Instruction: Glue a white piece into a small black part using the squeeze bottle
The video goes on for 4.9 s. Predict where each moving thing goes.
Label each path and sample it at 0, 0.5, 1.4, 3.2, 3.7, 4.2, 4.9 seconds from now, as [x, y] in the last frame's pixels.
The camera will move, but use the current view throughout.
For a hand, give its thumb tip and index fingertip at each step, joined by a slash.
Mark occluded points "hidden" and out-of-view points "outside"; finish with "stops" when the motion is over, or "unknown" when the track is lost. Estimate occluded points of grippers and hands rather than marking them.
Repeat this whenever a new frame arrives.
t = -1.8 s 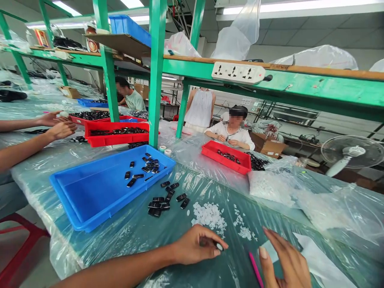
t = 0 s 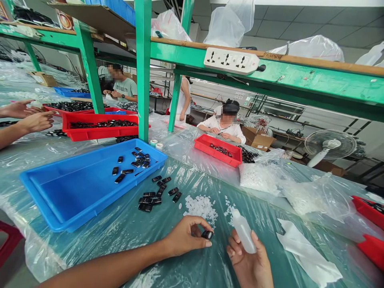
translucent squeeze bottle: [243, 232] [234, 238] [233, 244] hidden [233, 245] stops
right hand: [251, 231]/[241, 232] [247, 229]/[232, 230] [239, 233]/[232, 233] unknown

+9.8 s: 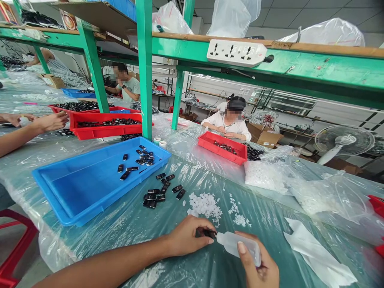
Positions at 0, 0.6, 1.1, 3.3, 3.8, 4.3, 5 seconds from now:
translucent squeeze bottle: [239, 246] [236, 246] [236, 247] [294, 217] [346, 236] [337, 236] [346, 237]
right hand: [239, 240]/[238, 238] [239, 239]/[235, 237] [236, 242]/[235, 239] [294, 226]/[295, 213] [347, 246]/[341, 233] [353, 249]/[337, 232] [358, 254]/[347, 236]

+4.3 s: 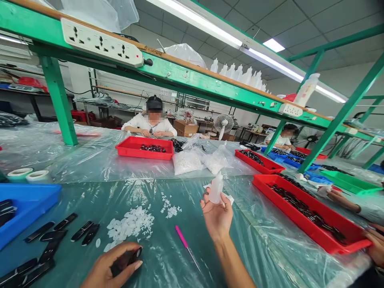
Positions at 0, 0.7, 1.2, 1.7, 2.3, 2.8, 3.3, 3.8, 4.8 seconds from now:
translucent squeeze bottle: [216, 190] [219, 188] [226, 187] [225, 184] [200, 200] [196, 205] [190, 210] [173, 232] [166, 246]
small black plastic part: [127, 259] [129, 260] [128, 260] [128, 260] [126, 266] [132, 270] [127, 271] [131, 264] [132, 265]
right hand: [222, 193]/[216, 187] [224, 194]/[219, 187] [231, 193]/[226, 186] [229, 191]/[225, 186] [196, 205]/[201, 195] unknown

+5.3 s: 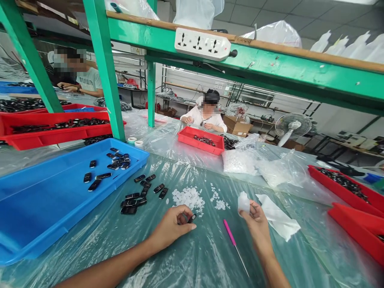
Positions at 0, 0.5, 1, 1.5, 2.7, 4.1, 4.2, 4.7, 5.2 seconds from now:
small black plastic part: [187, 218] [182, 201] [181, 197] [189, 205] [193, 207] [188, 212] stops
left hand: [196, 226]/[192, 221] [189, 207]/[188, 205] [186, 201]/[189, 197] [191, 210]/[194, 208] unknown
right hand: [240, 207]/[245, 200] [251, 208]/[263, 204] [196, 208]/[188, 205] [196, 208]/[190, 208] [198, 207]/[197, 200] [205, 210]/[199, 213] [206, 210]/[200, 210] [198, 210]/[197, 205] [197, 212]/[196, 207]

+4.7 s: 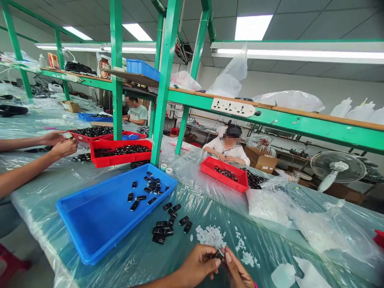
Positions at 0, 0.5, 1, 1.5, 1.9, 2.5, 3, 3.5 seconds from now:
small black plastic part: [217, 255] [219, 257] [233, 231] [252, 216] hidden hidden [245, 237] hidden
small white oval piece: [223, 250] [222, 254] [236, 229] [257, 214] hidden hidden hidden hidden
left hand: [222, 262]/[222, 272] [225, 262]/[227, 273] [238, 225]/[239, 244] [258, 212]/[257, 227] unknown
right hand: [227, 257]/[224, 249] [226, 259]/[223, 252] [238, 237]/[235, 235] [268, 213]/[257, 215] unknown

